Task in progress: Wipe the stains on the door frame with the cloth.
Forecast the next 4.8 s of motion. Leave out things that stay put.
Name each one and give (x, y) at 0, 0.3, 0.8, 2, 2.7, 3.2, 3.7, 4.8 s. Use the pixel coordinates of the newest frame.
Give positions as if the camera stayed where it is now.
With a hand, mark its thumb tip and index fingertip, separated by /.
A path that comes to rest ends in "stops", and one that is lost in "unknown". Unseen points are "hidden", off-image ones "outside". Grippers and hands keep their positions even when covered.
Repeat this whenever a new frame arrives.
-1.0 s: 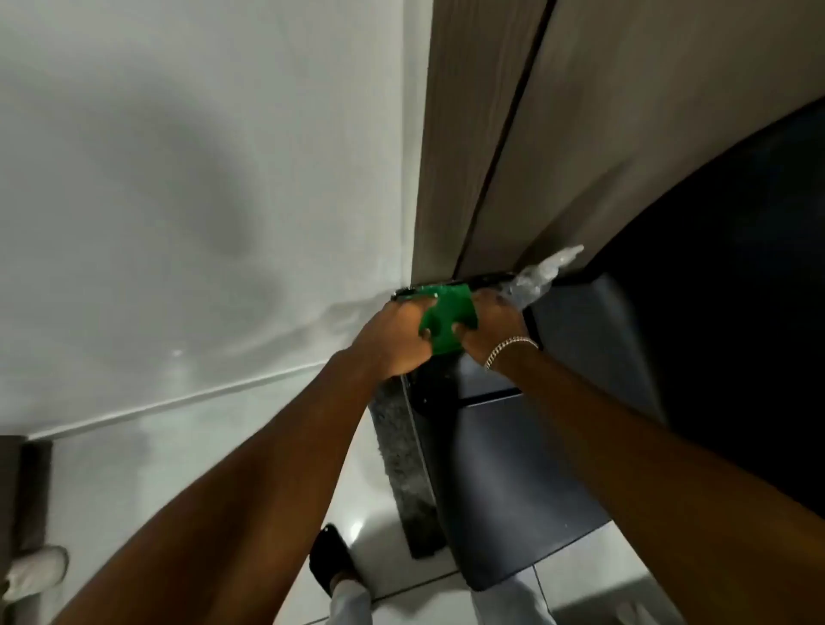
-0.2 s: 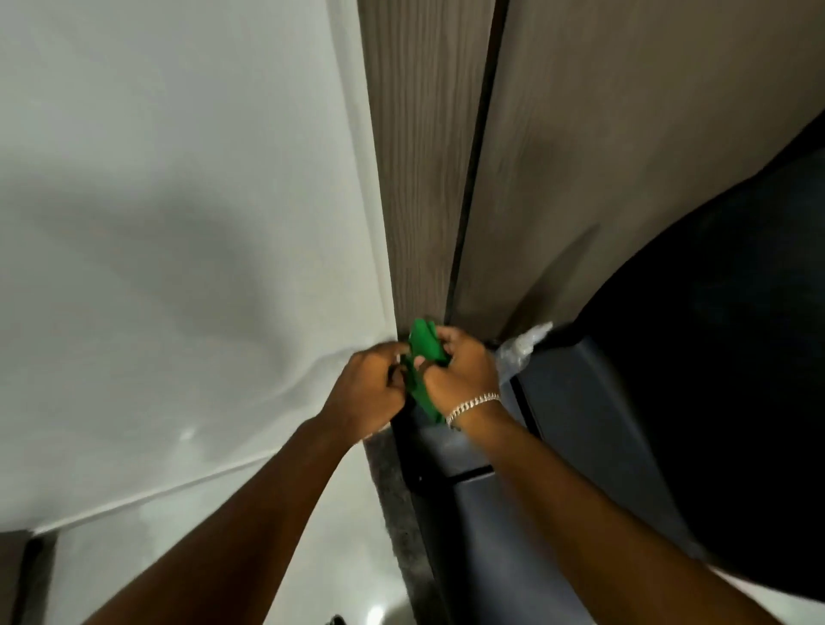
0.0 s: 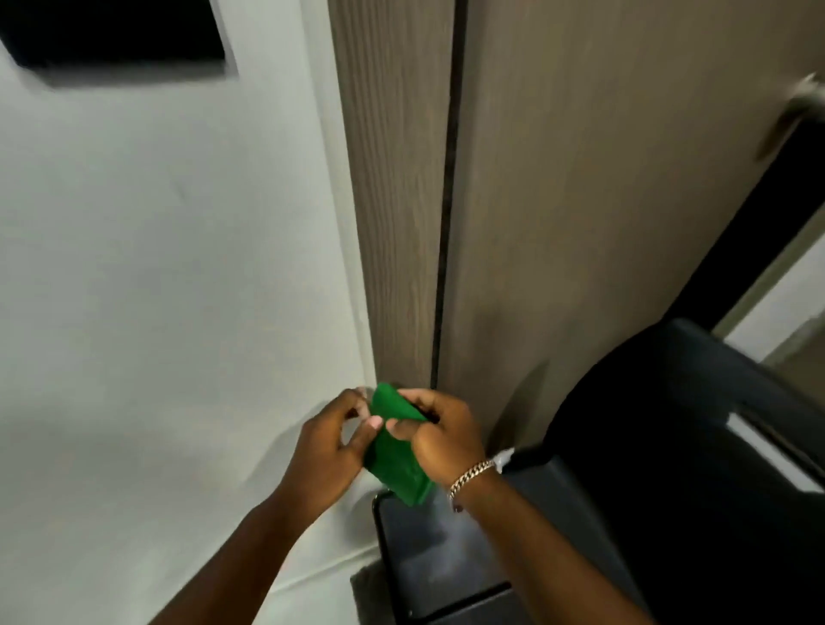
green cloth: (397, 445) (396, 257) outside outside outside outside hidden hidden
left hand: (377, 420)/(373, 423) (354, 228)/(326, 229) outside unknown
right hand: (391, 426)/(386, 399) (404, 206)/(382, 151) outside outside outside unknown

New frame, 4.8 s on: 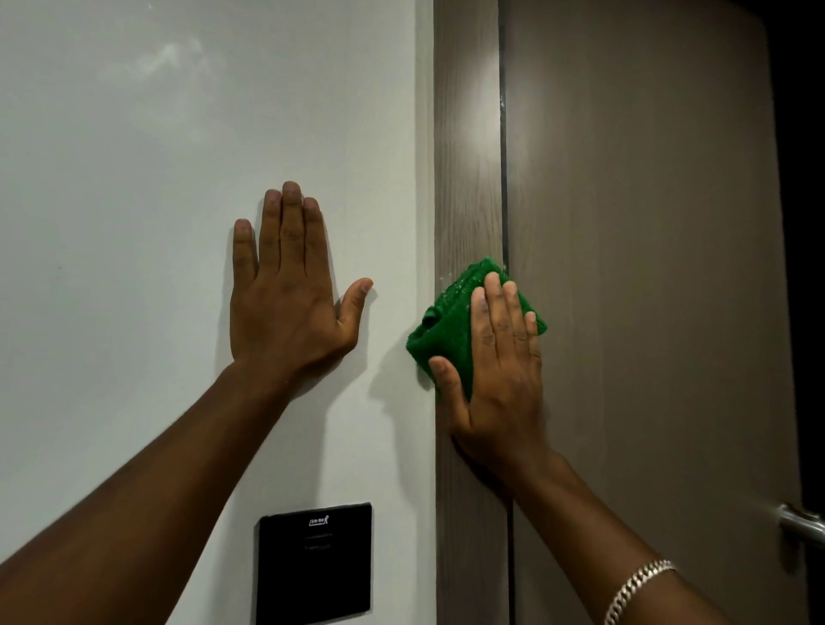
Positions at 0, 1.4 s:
green cloth: (472, 329) (477, 450)
left hand: (362, 277)/(303, 198) (448, 492)/(435, 445)
right hand: (437, 347)/(482, 285) (447, 503)/(467, 413)

